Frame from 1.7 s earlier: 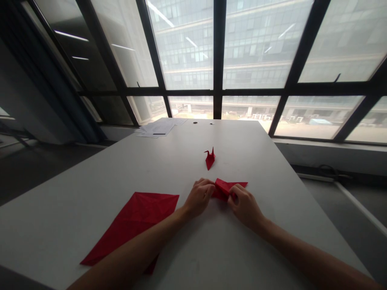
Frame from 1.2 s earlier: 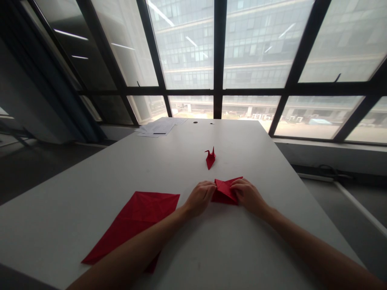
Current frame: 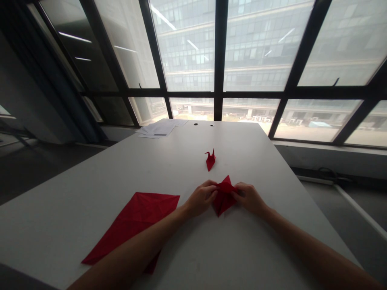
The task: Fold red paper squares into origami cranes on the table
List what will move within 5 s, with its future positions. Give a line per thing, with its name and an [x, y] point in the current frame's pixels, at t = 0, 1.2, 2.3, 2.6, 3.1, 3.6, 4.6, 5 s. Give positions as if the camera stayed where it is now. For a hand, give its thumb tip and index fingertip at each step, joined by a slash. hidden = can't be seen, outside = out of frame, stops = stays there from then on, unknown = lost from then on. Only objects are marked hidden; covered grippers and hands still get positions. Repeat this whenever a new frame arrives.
folded red origami paper: [224, 196] [228, 204] [221, 196] [217, 194] [220, 195] [224, 195] [226, 189] [226, 189]
left hand: [218, 192]/[224, 191] [223, 200]/[227, 190] [223, 203]/[226, 188] [219, 201]/[215, 185] [222, 203]/[223, 188] [219, 200]/[221, 187] [225, 209]/[227, 190] [215, 202]/[209, 190]
right hand: [232, 192]/[232, 196] [229, 197]/[222, 193] [218, 215]/[219, 191] [218, 215]/[219, 193] [217, 215]/[218, 191] [233, 193]/[229, 184] [228, 197]/[223, 186] [228, 196]/[227, 185]

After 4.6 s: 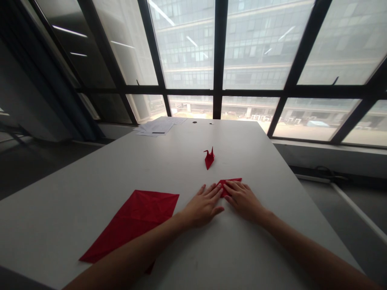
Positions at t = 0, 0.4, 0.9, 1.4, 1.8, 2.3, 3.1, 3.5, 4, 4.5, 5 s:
folded red origami paper: [224, 188] [225, 187] [222, 190] [223, 191] [224, 191] [222, 190] [224, 196] [224, 196] [220, 192] stops
left hand: [224, 207]/[226, 188] [214, 201]/[208, 188] [218, 194]/[221, 192] [216, 193]/[220, 191] [226, 210]/[228, 189] [219, 209]/[213, 189] [220, 197]/[220, 193] [219, 197]/[223, 194] [220, 195]/[224, 187] [213, 189]/[212, 178] [216, 196]/[219, 182]
right hand: [227, 195]/[222, 185] [227, 194]/[226, 184] [226, 194]/[224, 192] [230, 189]/[227, 188] [226, 193]/[220, 183] [222, 204]/[222, 183] [228, 190]/[226, 193] [229, 194]/[223, 190] [222, 197]/[218, 199] [223, 199]/[219, 200] [223, 204]/[215, 202]

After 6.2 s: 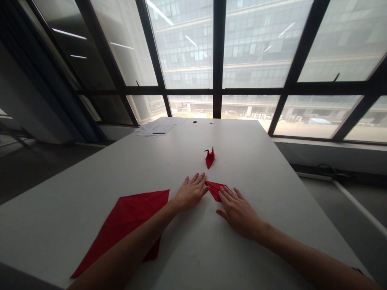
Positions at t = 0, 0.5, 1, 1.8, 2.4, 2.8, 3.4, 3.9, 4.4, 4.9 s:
folded red origami paper: [216, 190] [228, 197] [230, 200] [224, 188] [221, 189] [222, 190] [223, 192] [225, 191] [229, 197] [225, 196]
left hand: [209, 189]/[209, 178] [219, 199]/[226, 189] [221, 199]/[228, 192] [216, 187]/[218, 187] [215, 188]/[217, 190] [218, 191]/[219, 194] [223, 210]/[226, 189] [224, 205]/[228, 191] [225, 206]/[230, 194] [224, 199]/[228, 187]
right hand: [217, 210]/[217, 192] [234, 185]/[231, 182] [232, 195]/[234, 197] [229, 189]/[228, 191] [227, 194]/[221, 190] [228, 192]/[222, 192] [225, 201]/[221, 186] [228, 194]/[227, 195] [235, 191]/[232, 189] [228, 199]/[224, 197]

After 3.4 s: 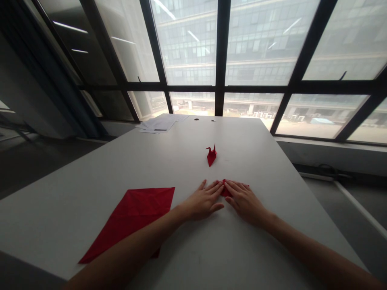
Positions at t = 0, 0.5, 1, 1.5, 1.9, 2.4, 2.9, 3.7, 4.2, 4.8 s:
folded red origami paper: [225, 189] [227, 189] [231, 195] [226, 194] [223, 193] [221, 192] [224, 190] [225, 188] [223, 187] [220, 188]
left hand: [224, 208]/[228, 187] [226, 203]/[230, 188] [226, 203]/[231, 192] [226, 197]/[229, 185] [222, 197]/[221, 183] [217, 192]/[219, 177] [223, 202]/[227, 187] [223, 189]/[227, 185] [226, 203]/[226, 185] [213, 189]/[211, 175]
right hand: [227, 198]/[223, 184] [229, 192]/[228, 193] [237, 189]/[233, 187] [230, 197]/[226, 195] [230, 197]/[227, 197] [231, 194]/[222, 191] [229, 192]/[222, 187] [229, 186]/[222, 181] [222, 204]/[221, 184] [222, 204]/[221, 184]

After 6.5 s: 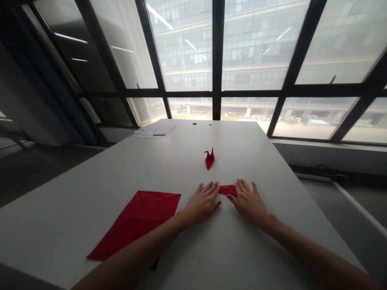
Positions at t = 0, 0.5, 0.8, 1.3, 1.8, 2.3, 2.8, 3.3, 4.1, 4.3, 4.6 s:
folded red origami paper: [226, 190] [221, 194] [223, 193] [216, 174] [215, 177] [217, 179] [219, 175] [221, 176] [216, 181] stops
left hand: [221, 202]/[222, 186] [218, 193]/[221, 191] [218, 196]/[219, 194] [212, 180]/[213, 182] [214, 183]/[213, 185] [215, 187]/[216, 189] [213, 185]/[214, 186] [216, 187]/[219, 183] [214, 185]/[211, 174] [213, 184]/[212, 183] [214, 184]/[210, 178]
right hand: [228, 194]/[233, 183] [227, 194]/[222, 190] [226, 191]/[226, 176] [221, 179]/[218, 178] [216, 180]/[215, 183] [218, 179]/[218, 183] [219, 179]/[217, 181] [222, 178]/[220, 178] [218, 185]/[212, 184] [216, 187]/[211, 187] [215, 189]/[209, 186]

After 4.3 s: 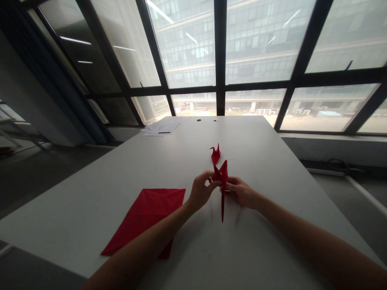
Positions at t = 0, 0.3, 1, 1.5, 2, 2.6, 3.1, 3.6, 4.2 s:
folded red origami paper: [223, 177] [222, 178] [222, 176] [217, 176] [212, 172] [211, 172] [219, 182] [219, 180] [222, 183]
left hand: [221, 180]/[220, 179] [221, 180]/[218, 173] [221, 178]/[218, 170] [219, 176]/[219, 176] [216, 174]/[217, 175] [217, 175]/[216, 176] [222, 190]/[222, 193] [223, 187]/[225, 188] [226, 185]/[227, 187]
right hand: [225, 183]/[219, 182] [223, 184]/[217, 182] [223, 181]/[220, 180] [222, 181]/[225, 182] [223, 181]/[220, 180] [225, 182]/[224, 183] [226, 181]/[225, 176] [225, 177]/[224, 183] [225, 177]/[225, 182]

